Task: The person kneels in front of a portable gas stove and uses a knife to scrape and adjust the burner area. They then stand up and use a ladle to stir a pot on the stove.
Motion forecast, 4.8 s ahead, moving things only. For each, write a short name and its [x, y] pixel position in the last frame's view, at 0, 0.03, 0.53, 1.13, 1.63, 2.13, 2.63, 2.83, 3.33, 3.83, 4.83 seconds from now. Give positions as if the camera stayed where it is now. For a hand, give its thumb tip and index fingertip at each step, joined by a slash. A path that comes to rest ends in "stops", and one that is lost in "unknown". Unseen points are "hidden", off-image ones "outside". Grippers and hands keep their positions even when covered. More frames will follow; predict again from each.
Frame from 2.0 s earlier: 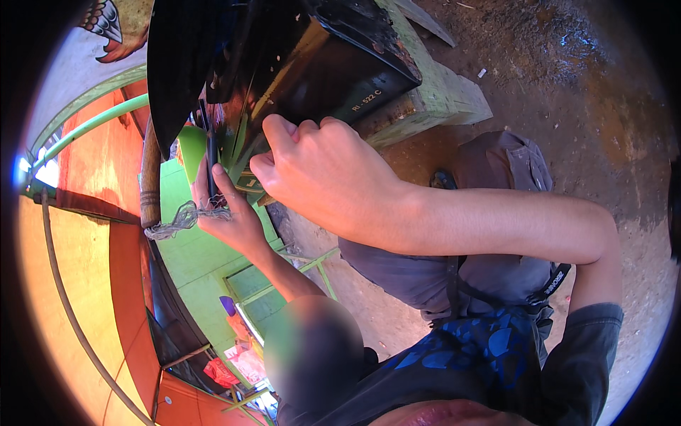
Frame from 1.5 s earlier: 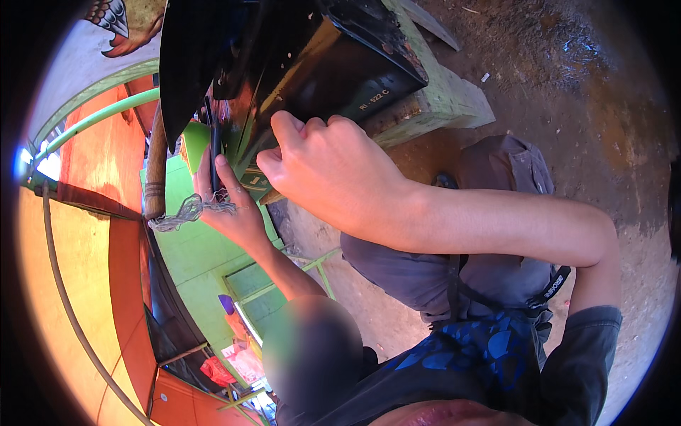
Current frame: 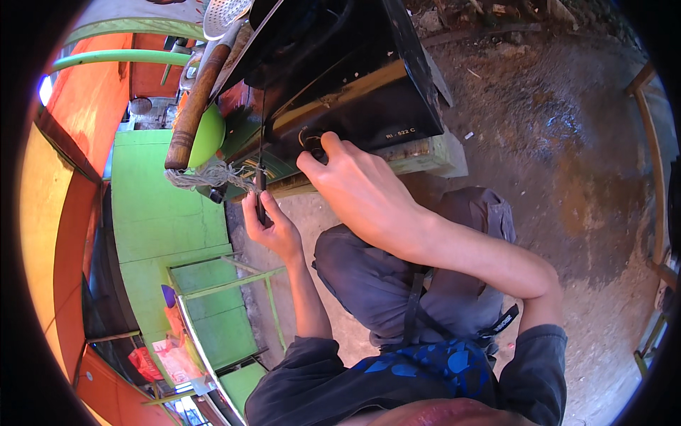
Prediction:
black-handled knife: [261, 160] [261, 161] [257, 155] [267, 188] [303, 195] [320, 191] [302, 185] [297, 179] [294, 189] [303, 188] [295, 184]
left hand: [262, 191]/[258, 186] [262, 192]/[257, 187] [258, 187]/[252, 180] [277, 220]/[274, 214] [308, 242]/[304, 236] [317, 236]/[315, 229] [309, 235]/[309, 221] [306, 228]/[302, 210] [303, 238]/[297, 219] stops
right hand: [337, 184]/[319, 160] [334, 185]/[320, 163] [327, 180]/[320, 165] [350, 226]/[344, 218] [330, 235]/[322, 229] [349, 223]/[346, 220] [347, 224]/[346, 221] [348, 223]/[351, 219] [343, 229]/[347, 231] [342, 226]/[351, 227] [348, 222]/[352, 221]

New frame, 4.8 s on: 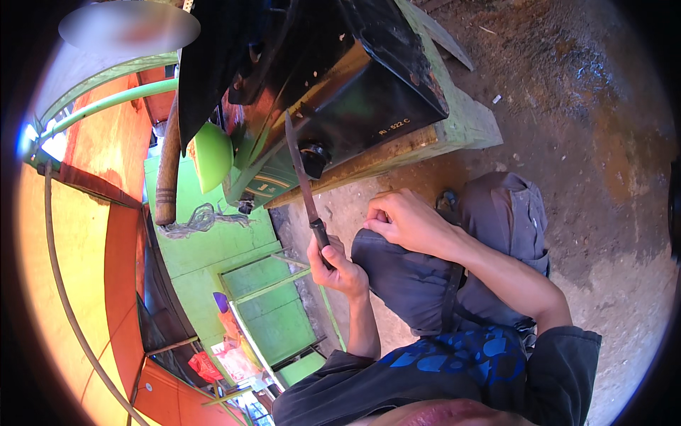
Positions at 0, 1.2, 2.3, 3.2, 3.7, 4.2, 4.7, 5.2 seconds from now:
black-handled knife: [306, 195] [310, 202] [271, 178] [245, 132] [249, 120] [247, 116] [249, 113] [250, 122]
left hand: [323, 246]/[318, 225] [324, 245]/[314, 228] [271, 283]/[280, 257] [252, 248]/[236, 203] [243, 228]/[231, 186] [242, 210]/[224, 169] [238, 195]/[222, 159] [250, 214]/[230, 170]
right hand: [369, 225]/[375, 222] [331, 232]/[336, 215] [260, 219]/[270, 233] [235, 147]/[245, 187] [236, 131]/[243, 176] [234, 134]/[243, 177] [237, 128]/[236, 165] [242, 141]/[241, 169]

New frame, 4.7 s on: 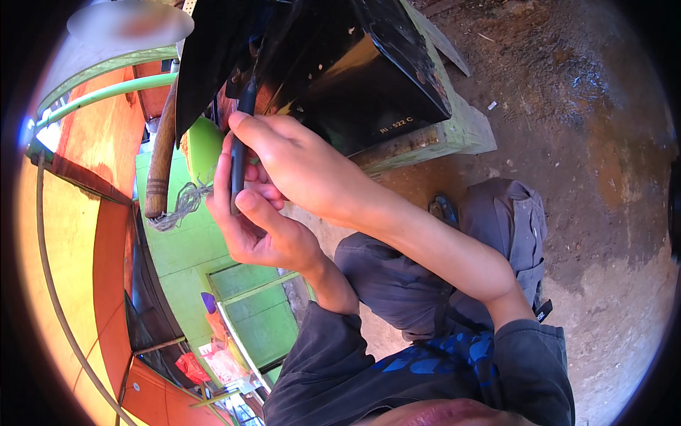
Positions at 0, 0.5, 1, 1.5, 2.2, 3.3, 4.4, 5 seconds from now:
black-handled knife: [247, 104] [246, 114] [250, 116] [251, 110] [243, 120] [244, 114] [277, 263] [302, 269]
left hand: [233, 189]/[217, 152] [244, 209]/[224, 164] [251, 206]/[228, 163] [247, 197]/[233, 160] [255, 223]/[238, 176] [255, 227]/[232, 185] [382, 299]/[389, 283] [370, 301]/[392, 297]
right hand: [234, 120]/[231, 158] [238, 133]/[235, 163] [240, 133]/[235, 161] [241, 128]/[236, 159] [241, 127]/[238, 170] [239, 125]/[239, 172] [355, 284]/[374, 275] [340, 309]/[362, 303]

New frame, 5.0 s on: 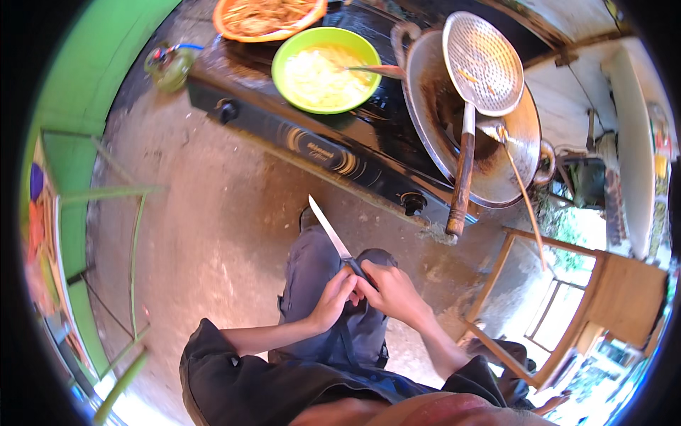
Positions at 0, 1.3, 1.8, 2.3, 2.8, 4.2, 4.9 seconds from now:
black-handled knife: [338, 245] [54, 229] [44, 227] stops
metal skimmer with wooden handle: [479, 77] [479, 77] [479, 77] [479, 77] [479, 69] outside outside
long metal ladle: [514, 170] [514, 170] [514, 170] [514, 170] [488, 184] [514, 178] [507, 171]
left hand: [352, 278]/[362, 278] [70, 235]/[71, 232] [66, 209]/[59, 209] [201, 218]/[209, 211] [444, 195]/[420, 209] [205, 68]/[186, 71] [173, 88]/[159, 83]
right hand: [357, 281]/[364, 279] [357, 347]/[362, 350] [354, 371]/[355, 370] [403, 264]/[399, 275] [503, 236]/[517, 226] [522, 247]/[513, 248] [519, 247]/[510, 249]

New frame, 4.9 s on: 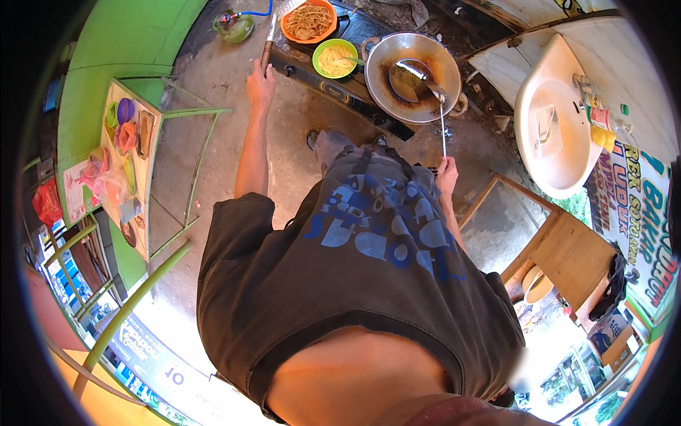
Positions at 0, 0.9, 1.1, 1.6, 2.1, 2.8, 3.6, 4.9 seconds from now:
metal skimmer with wooden handle: [284, 9] [285, 7] [291, 15] [294, 25] [307, 28] [304, 25] [230, 76] [245, 49]
long metal ladle: [442, 112] [440, 106] [438, 101] [428, 93] [427, 96] [424, 99] [431, 110] [431, 110]
left hand: [270, 65]/[261, 60] [274, 66]/[280, 65] [289, 72]/[290, 77] [305, 88]/[306, 102] [312, 95]/[312, 107] [307, 93]/[305, 99] [254, 125]/[260, 135] [266, 108]/[266, 118]
right hand: [445, 158]/[442, 160] [443, 151]/[440, 153] [441, 139]/[439, 141] [431, 128]/[431, 130] [430, 133]/[431, 135] [434, 134]/[431, 138] [329, 125]/[332, 126] [348, 86]/[354, 89]

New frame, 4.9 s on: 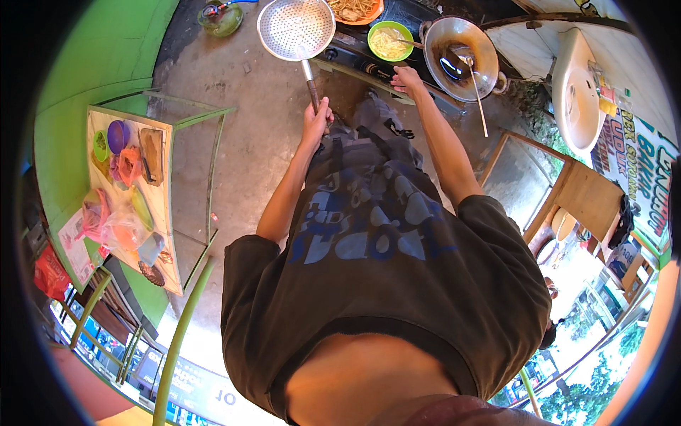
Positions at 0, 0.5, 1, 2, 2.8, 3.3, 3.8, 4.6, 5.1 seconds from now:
metal skimmer with wooden handle: [297, 31] [273, 36] [247, 37] [131, 128] [122, 146] [117, 143] [107, 160] [101, 123] [159, 45]
green bowl of batter with spoon: [390, 42] [389, 43] [365, 66] [189, 114] [158, 140] [140, 152] [145, 147] stops
left hand: [325, 97]/[325, 108] [307, 99]/[309, 111] [292, 90]/[295, 102] [174, 145]/[179, 151] [155, 161]/[152, 163] [145, 160]/[149, 165] [129, 170]/[136, 174] [134, 157]/[143, 163] [177, 119]/[189, 119]
right hand: [392, 67]/[394, 69] [392, 64]/[389, 60] [381, 82]/[375, 80] [209, 102]/[211, 104] [165, 131]/[170, 126] [138, 138]/[137, 136] [179, 128]/[191, 116] [164, 151]/[177, 159] [173, 145]/[180, 135]

